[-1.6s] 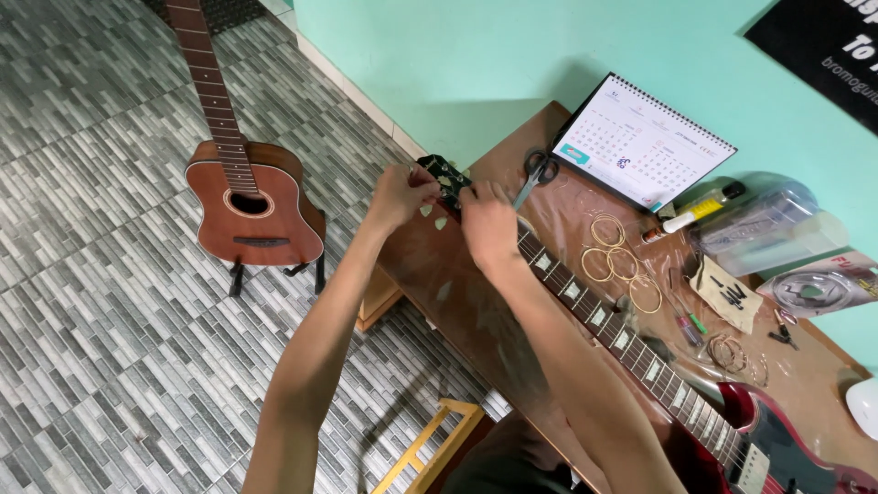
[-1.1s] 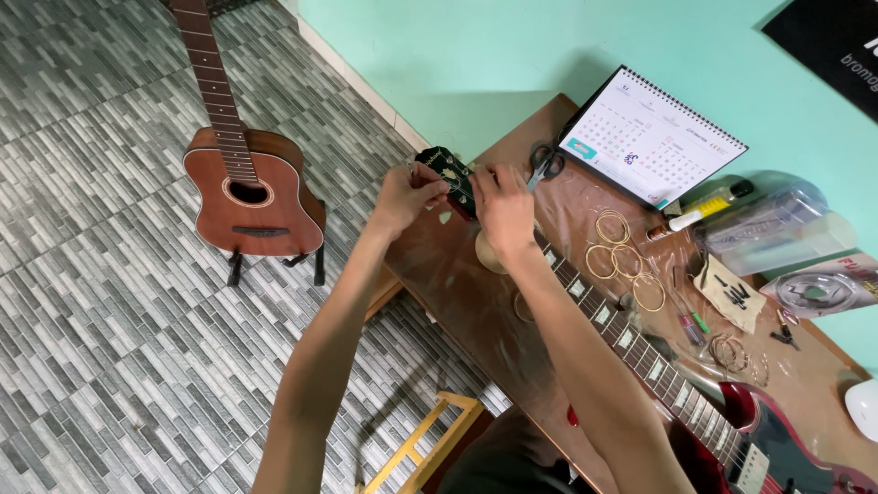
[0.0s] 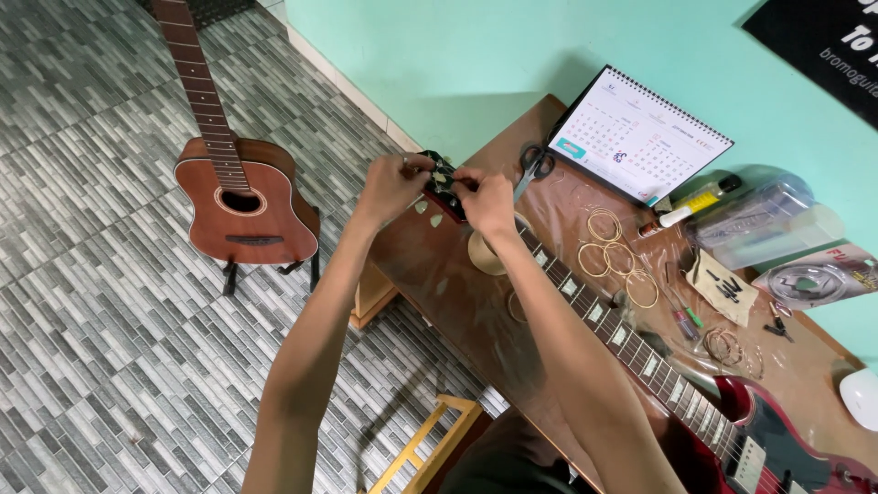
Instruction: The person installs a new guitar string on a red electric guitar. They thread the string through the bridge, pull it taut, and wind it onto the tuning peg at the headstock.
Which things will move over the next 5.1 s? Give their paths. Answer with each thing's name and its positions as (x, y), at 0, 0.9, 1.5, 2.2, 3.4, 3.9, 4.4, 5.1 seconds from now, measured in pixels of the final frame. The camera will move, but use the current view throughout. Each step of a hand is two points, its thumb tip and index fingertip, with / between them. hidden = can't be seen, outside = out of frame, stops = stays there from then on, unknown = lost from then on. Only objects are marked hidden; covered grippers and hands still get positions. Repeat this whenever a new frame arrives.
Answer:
thin metal guitar string: (444, 176) (448, 191) (445, 194) (455, 188) (444, 184) (444, 182) stops
left hand: (427, 170)/(434, 162) (433, 176)/(438, 178) (432, 178)/(438, 177) (443, 181)/(444, 178) (439, 182)/(442, 180) (444, 181)/(446, 173) (440, 179)/(443, 174) (435, 186)/(424, 190)
right hand: (457, 182)/(453, 174) (463, 199)/(458, 198) (453, 208)/(447, 200) (472, 177)/(473, 177) (463, 182)/(446, 174) (449, 184)/(451, 170) (473, 164)/(466, 169) (472, 160)/(465, 160)

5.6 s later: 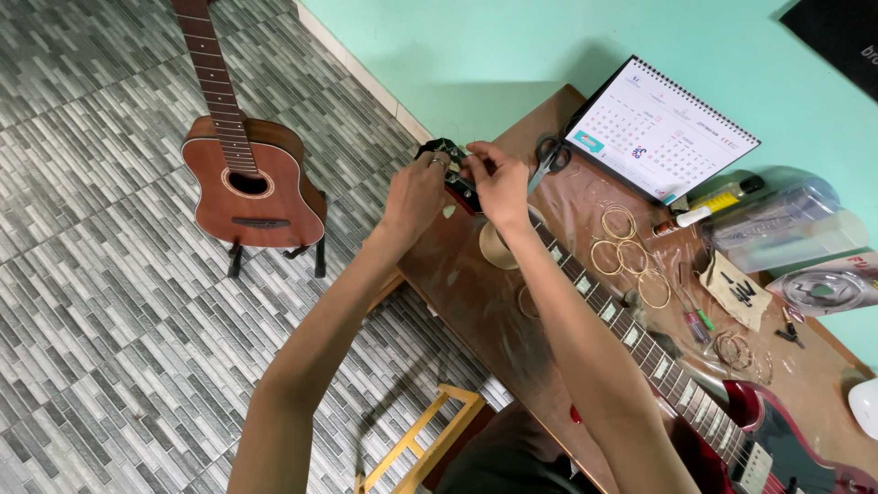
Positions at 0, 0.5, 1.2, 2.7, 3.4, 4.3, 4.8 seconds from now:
left hand: (435, 178)/(438, 170) (437, 173)/(444, 167) (448, 167)/(452, 160) (446, 168)/(440, 157) (457, 166)/(461, 154) (454, 169)/(449, 174) (454, 165)/(450, 160)
right hand: (472, 157)/(467, 151) (476, 173)/(465, 170) (474, 167)/(459, 158) (469, 168)/(462, 161) (470, 163)/(465, 154) stops

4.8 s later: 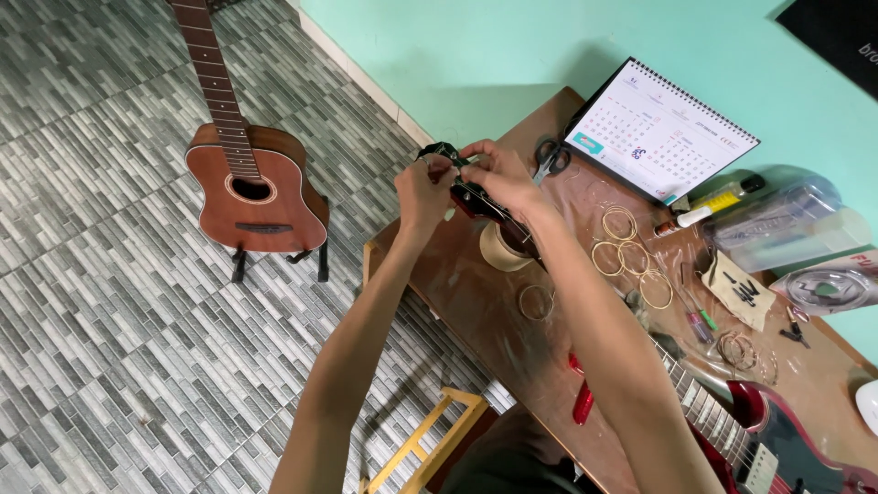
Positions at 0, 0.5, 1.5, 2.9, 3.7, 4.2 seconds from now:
thin metal guitar string: (458, 172) (456, 169) (457, 172) (458, 173) (470, 175) (473, 194)
left hand: (452, 169)/(449, 164) (453, 171)/(451, 166) (454, 168)/(449, 167) (462, 181)/(462, 172) (428, 167)/(442, 160) (431, 155)/(433, 149)
right hand: (464, 170)/(461, 156) (458, 166)/(460, 148) (463, 174)/(461, 159) (466, 167)/(457, 162) (509, 167)/(506, 159) (544, 277)/(537, 272)

